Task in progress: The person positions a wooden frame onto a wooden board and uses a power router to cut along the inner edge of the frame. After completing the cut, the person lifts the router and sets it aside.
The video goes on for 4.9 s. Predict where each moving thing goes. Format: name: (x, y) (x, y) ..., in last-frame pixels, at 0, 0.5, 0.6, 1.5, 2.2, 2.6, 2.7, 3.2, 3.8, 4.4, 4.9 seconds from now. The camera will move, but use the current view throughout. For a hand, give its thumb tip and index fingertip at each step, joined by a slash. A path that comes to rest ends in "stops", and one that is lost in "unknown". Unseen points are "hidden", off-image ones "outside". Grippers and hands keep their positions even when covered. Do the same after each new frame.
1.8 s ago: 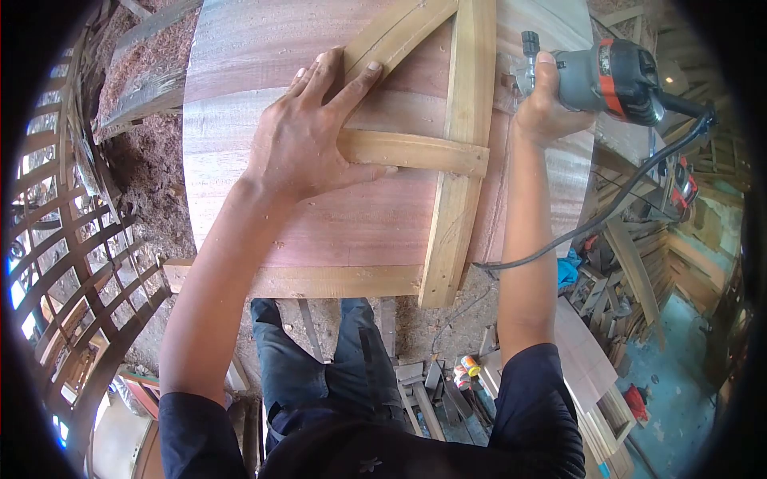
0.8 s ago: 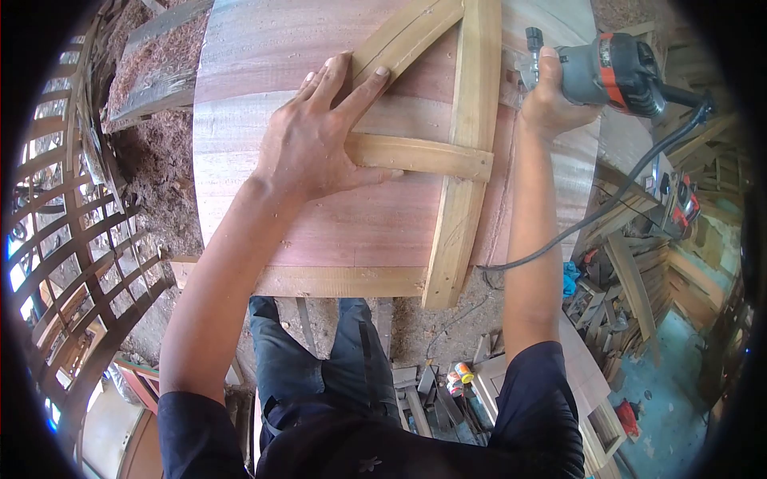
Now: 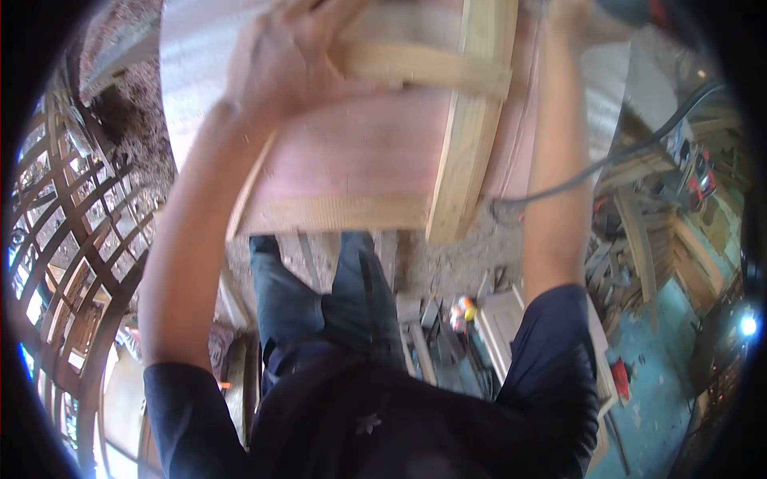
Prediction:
gray and red corded trim router: (633, 10) outside outside hidden hidden hidden hidden hidden hidden hidden hidden

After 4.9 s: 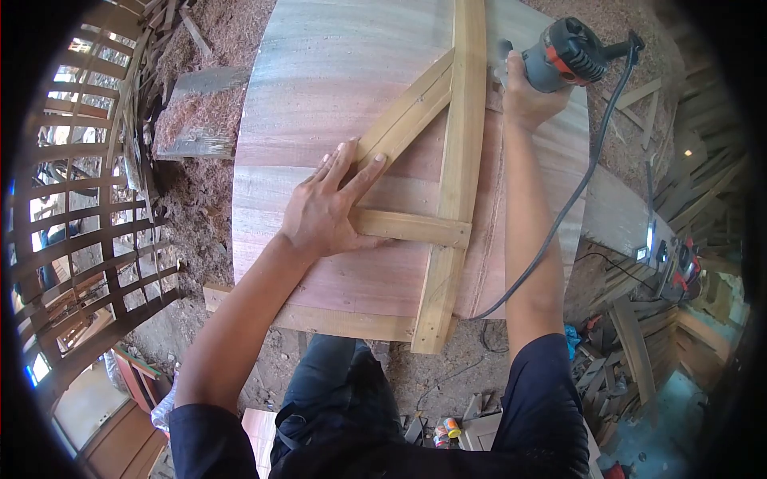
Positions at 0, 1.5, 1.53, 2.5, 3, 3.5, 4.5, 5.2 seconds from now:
gray and red corded trim router: (552, 61) (551, 47) (551, 47) (548, 35) (548, 31) (547, 29) (547, 23) (537, 7)
right hand: (510, 52)/(551, 56) (509, 38)/(549, 42) (509, 38)/(549, 43) (507, 27)/(548, 31) (507, 25)/(547, 27) (506, 23)/(548, 24) (505, 17)/(550, 19) (496, 2)/(537, 3)

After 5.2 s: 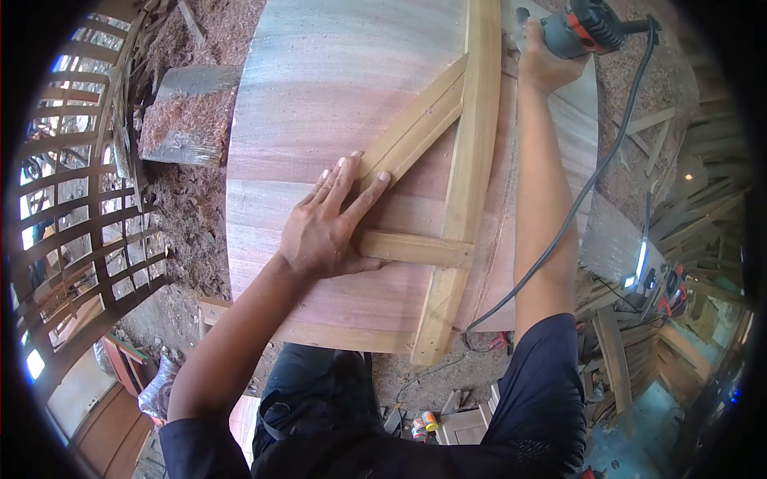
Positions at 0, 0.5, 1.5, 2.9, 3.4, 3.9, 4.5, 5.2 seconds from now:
gray and red corded trim router: (572, 31) (569, 31) (566, 35) (564, 31) (563, 30) (563, 24) (565, 20) (564, 17)
right hand: (529, 18)/(573, 26) (528, 19)/(567, 26) (530, 16)/(554, 23) (524, 13)/(557, 18) (523, 13)/(555, 18) (524, 8)/(556, 13) (526, 5)/(553, 10) (524, 2)/(553, 6)

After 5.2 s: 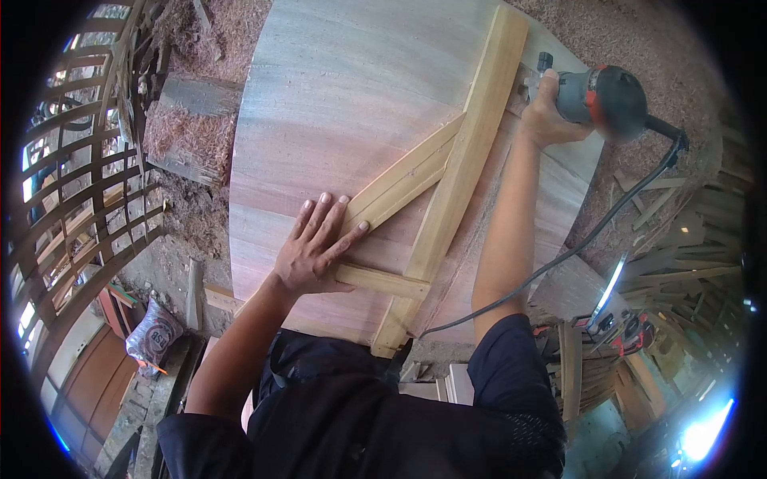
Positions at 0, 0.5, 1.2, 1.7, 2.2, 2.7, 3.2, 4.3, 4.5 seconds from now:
gray and red corded trim router: (588, 99) (589, 93) (590, 81) (590, 76) (592, 71) (593, 65) (593, 60) (592, 48) (591, 46)
right hand: (549, 70)/(581, 80) (550, 64)/(582, 74) (550, 55)/(582, 63) (552, 50)/(585, 60) (553, 46)/(588, 56) (555, 39)/(589, 51) (555, 35)/(591, 47) (554, 24)/(594, 39) (553, 21)/(594, 36)

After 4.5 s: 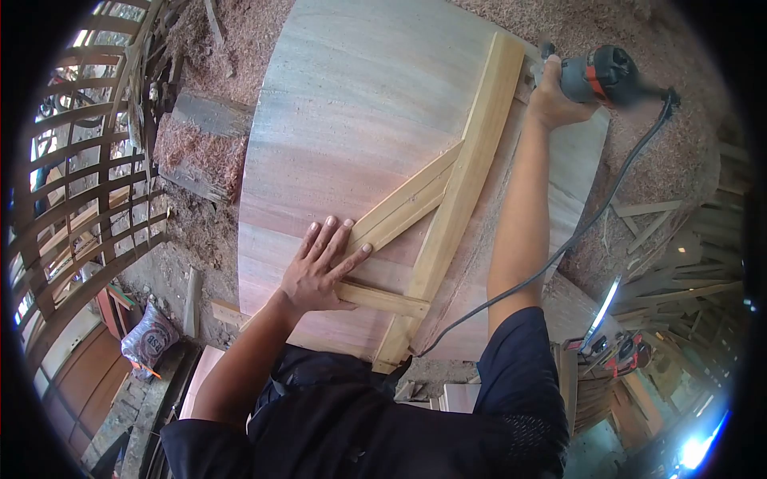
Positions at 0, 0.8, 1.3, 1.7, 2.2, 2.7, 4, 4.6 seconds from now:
gray and red corded trim router: (587, 79) (589, 75) (590, 71) (590, 67) (591, 63) (592, 61) (591, 53) (591, 48)
right hand: (552, 55)/(591, 69) (553, 51)/(591, 64) (552, 47)/(592, 62) (553, 44)/(591, 58) (552, 42)/(591, 55) (554, 40)/(593, 54) (554, 32)/(588, 44) (553, 27)/(591, 40)

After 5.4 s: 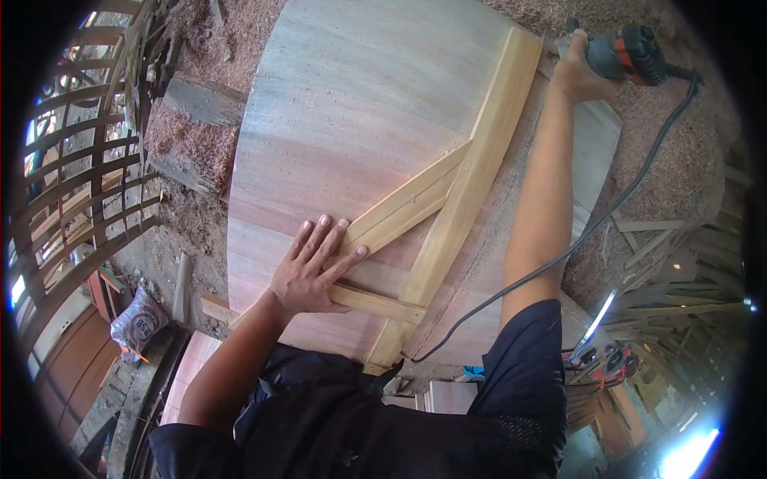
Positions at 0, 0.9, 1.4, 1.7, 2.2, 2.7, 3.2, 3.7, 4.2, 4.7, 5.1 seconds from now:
gray and red corded trim router: (614, 56) (615, 48) (614, 46) (612, 44) (612, 41) (614, 32) (675, 113) (539, 457) (458, 421) (481, 382) (492, 373)
right hand: (576, 30)/(616, 49) (580, 24)/(612, 44) (578, 22)/(614, 42) (578, 21)/(613, 38) (576, 18)/(613, 38) (575, 4)/(613, 27) (650, 92)/(670, 105) (526, 446)/(543, 448) (445, 431)/(465, 417) (469, 397)/(493, 366) (481, 387)/(487, 365)

